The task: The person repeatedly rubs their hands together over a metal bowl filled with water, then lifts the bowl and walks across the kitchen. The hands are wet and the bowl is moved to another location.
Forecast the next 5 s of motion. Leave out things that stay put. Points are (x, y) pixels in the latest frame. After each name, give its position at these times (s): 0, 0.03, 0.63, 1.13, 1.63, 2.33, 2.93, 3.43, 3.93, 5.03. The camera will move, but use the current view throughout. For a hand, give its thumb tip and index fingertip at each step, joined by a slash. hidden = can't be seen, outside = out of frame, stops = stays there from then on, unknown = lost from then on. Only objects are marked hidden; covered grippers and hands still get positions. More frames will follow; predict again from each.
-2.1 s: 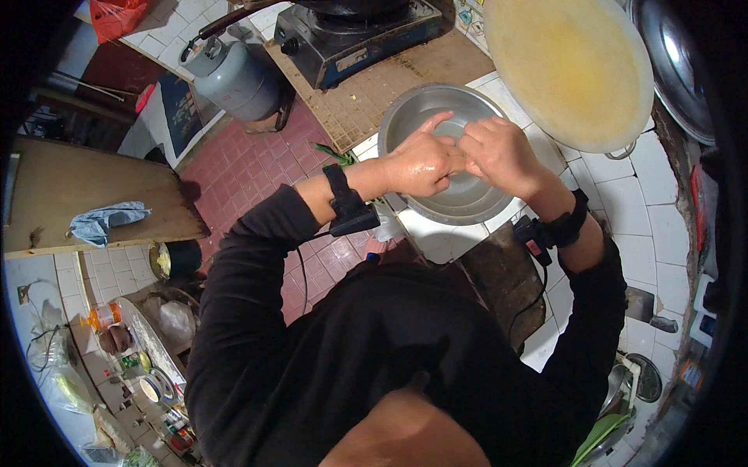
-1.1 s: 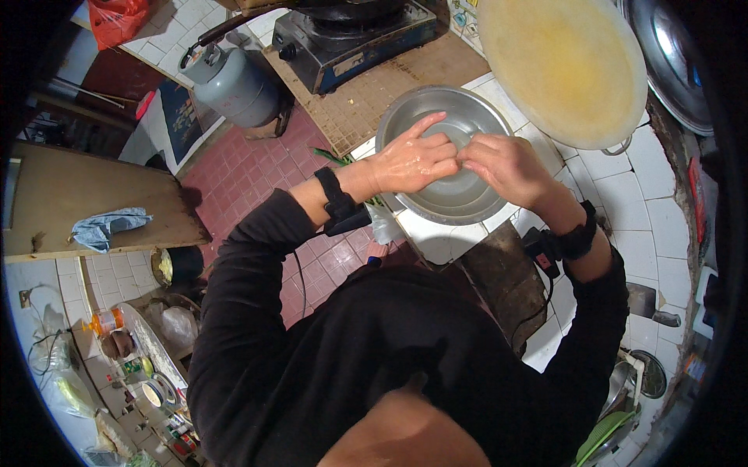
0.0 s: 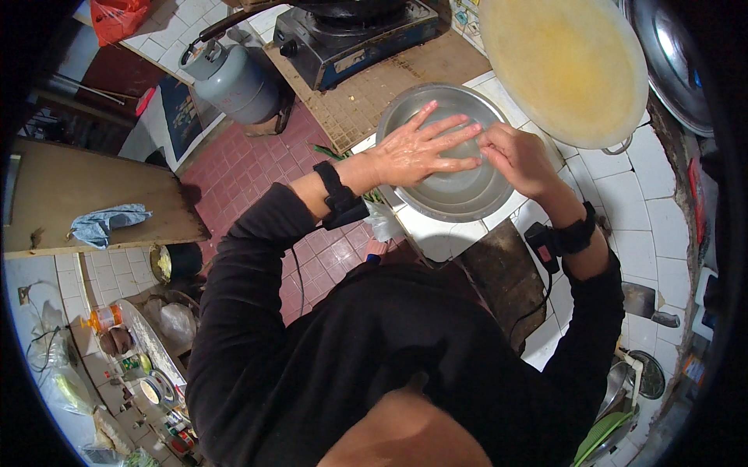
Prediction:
left hand: (436, 163)/(477, 167) (435, 163)/(476, 167) (432, 163)/(469, 173) (438, 163)/(472, 171) (434, 164)/(475, 174) (432, 166)/(461, 175) (425, 169)/(469, 166) (424, 166)/(474, 150) (438, 185)/(471, 154) (433, 118)/(439, 120)
right hand: (484, 148)/(486, 145) (484, 151)/(485, 147) (482, 169)/(483, 166) (483, 164)/(487, 157) (483, 168)/(483, 166) (480, 176)/(481, 169) (481, 171)/(481, 165) (479, 139)/(482, 147) (468, 145)/(465, 147) (448, 124)/(438, 120)

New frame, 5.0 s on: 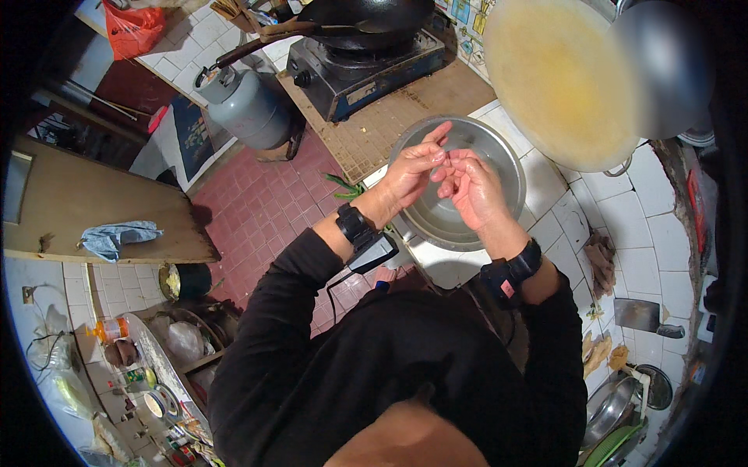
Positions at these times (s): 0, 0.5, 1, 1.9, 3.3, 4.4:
left hand: (442, 153)/(448, 155) (440, 150)/(443, 161) (438, 149)/(442, 161) (438, 152)/(441, 164) (433, 137)/(460, 155) (443, 149)/(459, 155)

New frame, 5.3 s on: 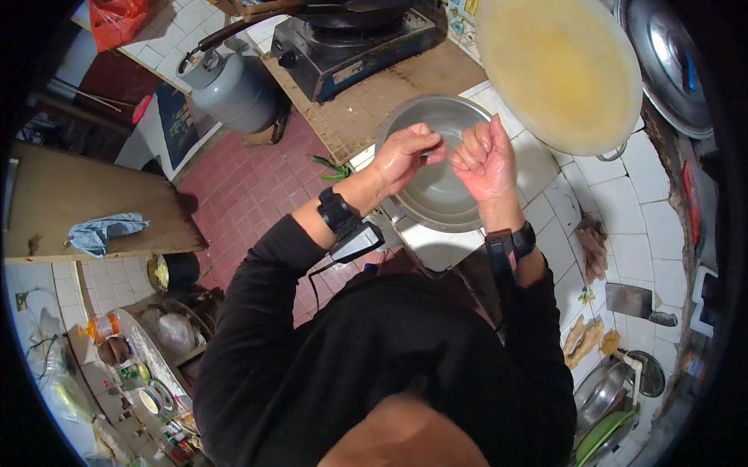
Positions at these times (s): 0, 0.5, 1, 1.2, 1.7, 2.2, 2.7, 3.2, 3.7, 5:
left hand: (436, 130)/(430, 142) (434, 136)/(435, 145) (416, 138)/(424, 146) (415, 144)/(429, 150) (457, 138)/(471, 151) (444, 171)/(447, 150) (431, 134)/(446, 146) (433, 135)/(455, 142) (444, 162)/(449, 134) (444, 197)/(468, 150)
right hand: (499, 115)/(489, 145) (507, 114)/(497, 153) (470, 150)/(472, 150) (438, 153)/(431, 152) (465, 128)/(452, 136) (428, 150)/(422, 147) (456, 135)/(445, 144) (442, 135)/(445, 135) (450, 164)/(450, 140) (469, 126)/(455, 137)

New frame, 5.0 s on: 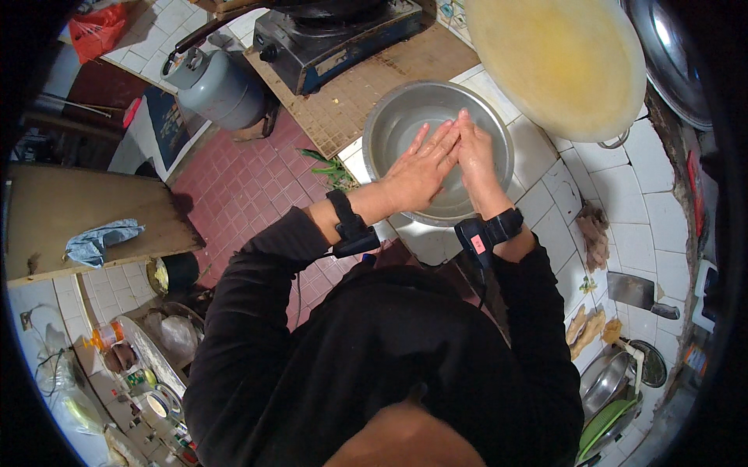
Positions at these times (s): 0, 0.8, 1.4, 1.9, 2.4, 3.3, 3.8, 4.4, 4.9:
left hand: (438, 189)/(461, 140) (429, 127)/(418, 101) (431, 128)/(421, 111) (425, 139)/(434, 103) (421, 142)/(452, 113) (407, 137)/(454, 132) (404, 139)/(454, 134) (394, 144)/(451, 141) (399, 149)/(448, 144)
right hand: (461, 114)/(447, 126) (438, 127)/(429, 135) (436, 126)/(434, 141) (452, 127)/(443, 130) (455, 115)/(448, 112) (459, 132)/(451, 132) (458, 127)/(448, 127) (454, 137)/(444, 134) (456, 139)/(443, 138)

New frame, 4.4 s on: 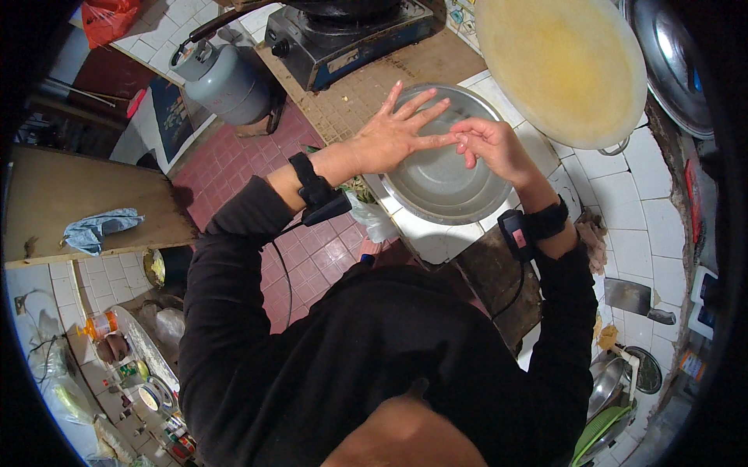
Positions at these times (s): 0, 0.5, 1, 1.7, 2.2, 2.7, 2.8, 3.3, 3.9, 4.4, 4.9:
left hand: (403, 142)/(458, 141) (407, 147)/(456, 143) (407, 153)/(455, 150) (414, 160)/(449, 146) (414, 159)/(456, 143) (412, 158)/(457, 142) (411, 157)/(457, 140) (407, 153)/(455, 141) (409, 158)/(451, 146) stops
right hand: (462, 137)/(452, 134) (464, 139)/(451, 138) (464, 144)/(459, 141) (461, 152)/(461, 144) (471, 147)/(472, 140) (477, 143)/(481, 138) (477, 141)/(482, 136) (468, 137)/(469, 132) (466, 143)/(464, 141) (462, 146)/(460, 141) (471, 139)/(474, 133)

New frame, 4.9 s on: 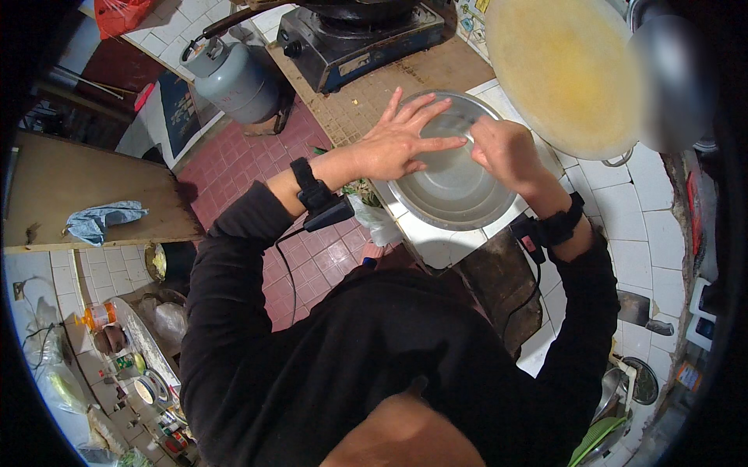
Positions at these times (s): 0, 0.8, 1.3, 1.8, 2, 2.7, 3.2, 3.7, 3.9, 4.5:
left hand: (418, 165)/(464, 146) (427, 106)/(429, 123) (446, 119)/(450, 128) (452, 135)/(451, 95) (455, 131)/(448, 94) (448, 103)/(444, 101) (440, 131)/(440, 142) (440, 142)/(446, 152) (454, 137)/(457, 143) (460, 141)/(465, 138)
right hand: (478, 146)/(481, 141) (447, 128)/(435, 135) (452, 136)/(443, 150) (465, 145)/(464, 157) (465, 149)/(466, 158) (447, 140)/(449, 137) (473, 144)/(475, 144) (455, 141)/(454, 147) (462, 138)/(460, 144) (465, 134)/(454, 127)

